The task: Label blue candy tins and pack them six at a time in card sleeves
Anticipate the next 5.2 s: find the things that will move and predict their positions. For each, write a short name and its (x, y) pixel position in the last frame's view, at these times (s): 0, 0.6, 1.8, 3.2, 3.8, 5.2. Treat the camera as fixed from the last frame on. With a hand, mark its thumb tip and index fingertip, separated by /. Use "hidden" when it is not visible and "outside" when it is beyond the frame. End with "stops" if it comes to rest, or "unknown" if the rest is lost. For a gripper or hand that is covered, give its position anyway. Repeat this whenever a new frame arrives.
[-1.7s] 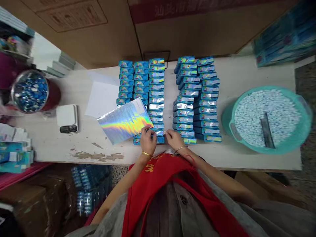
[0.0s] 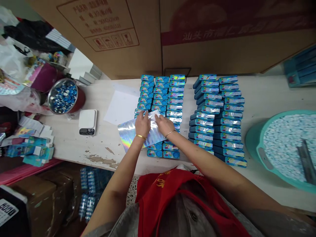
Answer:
row of blue candy tins: (175, 113) (175, 113) (175, 113) (172, 118) (172, 117) (178, 119)
holographic label sticker: hidden (154, 133) (175, 154) hidden hidden hidden
left hand: (150, 119)/(150, 113) (156, 132)/(154, 134) (170, 153)/(164, 149) (181, 158)/(180, 136) (184, 157)/(183, 133) (179, 116)/(168, 100)
right hand: (157, 122)/(155, 115) (159, 120)/(157, 115) (184, 156)/(181, 151) (168, 98)/(170, 89) (169, 103)/(172, 90) (175, 83)/(176, 75)

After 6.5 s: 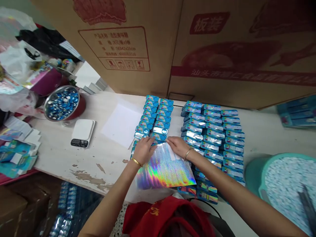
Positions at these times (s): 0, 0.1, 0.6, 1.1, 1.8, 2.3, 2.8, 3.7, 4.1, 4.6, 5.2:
holographic sticker sheet: (164, 167) (167, 169) (175, 165) (177, 168) (177, 168) (177, 168) (178, 169) (182, 164) stops
holographic label sticker: hidden hidden (183, 143) (184, 130) (169, 99) stops
holographic label sticker: hidden hidden hidden hidden hidden hidden hidden (192, 136) (174, 112) (168, 106) (167, 105)
left hand: (156, 146)/(156, 139) (163, 147)/(163, 141) (182, 150)/(185, 147) (179, 127)/(173, 129) (163, 97)/(163, 98) (163, 100)/(156, 92) (183, 145)/(183, 147) (186, 132)/(181, 134) (169, 110)/(166, 111) (163, 104)/(162, 105) (177, 126)/(177, 123)
right hand: (166, 141)/(168, 146) (170, 142)/(172, 148) (184, 139)/(185, 146) (198, 133)/(188, 131) (175, 99)/(175, 102) (172, 104)/(171, 102) (189, 140)/(190, 143) (205, 134)/(194, 135) (181, 113)/(181, 119) (173, 106)/(173, 110) (183, 125)/(180, 125)

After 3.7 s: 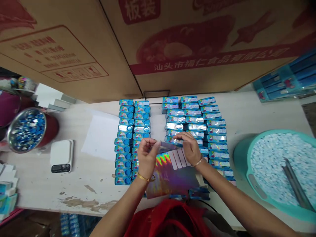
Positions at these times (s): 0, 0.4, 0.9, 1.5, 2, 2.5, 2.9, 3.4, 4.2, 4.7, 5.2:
holographic label sticker: (168, 145) (148, 120) (143, 111) stops
holographic label sticker: hidden hidden hidden hidden hidden (173, 171) (158, 140) (144, 116) stops
left hand: (160, 143)/(155, 145) (142, 118)/(140, 120) (138, 110)/(137, 111) (154, 134)/(154, 130) (165, 156)/(169, 151) (173, 177)/(174, 176) (153, 138)/(149, 140) (137, 116)/(137, 117) (149, 131)/(149, 127) (161, 158)/(165, 154) (164, 166)/(165, 160)
right hand: (180, 140)/(172, 140) (154, 119)/(156, 125) (149, 110)/(150, 114) (160, 132)/(158, 131) (175, 155)/(170, 153) (176, 154)/(172, 154) (163, 141)/(164, 147) (150, 115)/(150, 118) (157, 135)/(156, 134) (169, 158)/(167, 154) (172, 158)/(168, 153)

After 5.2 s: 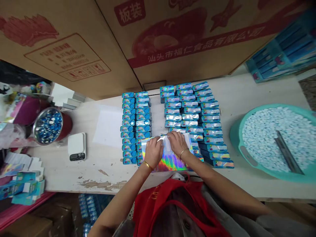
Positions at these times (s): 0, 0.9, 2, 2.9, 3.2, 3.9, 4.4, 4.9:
holographic sticker sheet: (168, 153) (165, 155) (162, 155) (174, 155) (170, 157) (178, 155) stops
holographic label sticker: (161, 138) (160, 138) (143, 111) stops
holographic label sticker: hidden hidden hidden hidden (162, 158) (144, 117) stops
left hand: (163, 144)/(163, 140) (154, 139)/(152, 141) (140, 112)/(131, 108) (157, 144)/(160, 141) (163, 158)/(163, 159) (140, 117)/(139, 118) (141, 118)/(131, 114) (154, 144)/(154, 137)
right hand: (170, 138)/(166, 135) (166, 138)/(162, 133) (150, 113)/(148, 111) (161, 138)/(163, 142) (162, 139)/(161, 138) (151, 116)/(151, 121) (151, 120)/(149, 115) (153, 138)/(156, 140)

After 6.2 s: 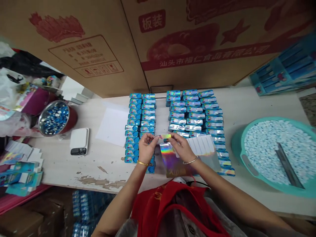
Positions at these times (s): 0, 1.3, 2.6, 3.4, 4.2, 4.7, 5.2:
holographic sticker sheet: (190, 156) (190, 156) (190, 156) (190, 156) (197, 156) (196, 159) (203, 154)
holographic label sticker: (165, 136) (149, 123) stops
holographic label sticker: hidden hidden (158, 140) (150, 129) stops
holographic label sticker: hidden hidden hidden hidden hidden (176, 146) (161, 144)
left hand: (159, 137)/(154, 139) (146, 122)/(140, 117) (153, 138)/(149, 140) (146, 129)/(141, 126) (174, 143)/(175, 144) (177, 153)/(178, 153) (157, 143)/(153, 145)
right hand: (171, 138)/(167, 139) (157, 127)/(154, 126) (163, 139)/(165, 144) (157, 129)/(156, 127) (178, 141)/(179, 144) (182, 136)/(183, 140) (165, 143)/(167, 149)

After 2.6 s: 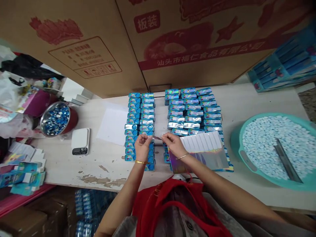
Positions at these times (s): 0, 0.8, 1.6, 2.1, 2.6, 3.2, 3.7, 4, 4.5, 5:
holographic sticker sheet: (198, 152) (198, 152) (196, 153) (194, 155) (202, 151) (202, 151) (202, 151) (202, 149) (204, 148) (205, 149)
holographic label sticker: (157, 138) (150, 128) stops
holographic label sticker: hidden hidden hidden (175, 144) (160, 142) (149, 135) (148, 134) stops
left hand: (152, 136)/(148, 138) (145, 128)/(140, 125) (173, 141)/(174, 142) (176, 151)/(177, 150) (156, 141)/(152, 143) (145, 134)/(144, 135) (146, 133)/(137, 128) (174, 133)/(176, 130) (175, 135)/(178, 133) (176, 139)/(178, 138)
right hand: (162, 136)/(164, 142) (156, 128)/(155, 125) (176, 139)/(177, 142) (180, 133)/(182, 138) (164, 141)/(166, 147) (155, 134)/(156, 135) (156, 140)/(154, 141) (182, 135)/(181, 134) (181, 135)/(181, 137) (181, 136)/(181, 137)

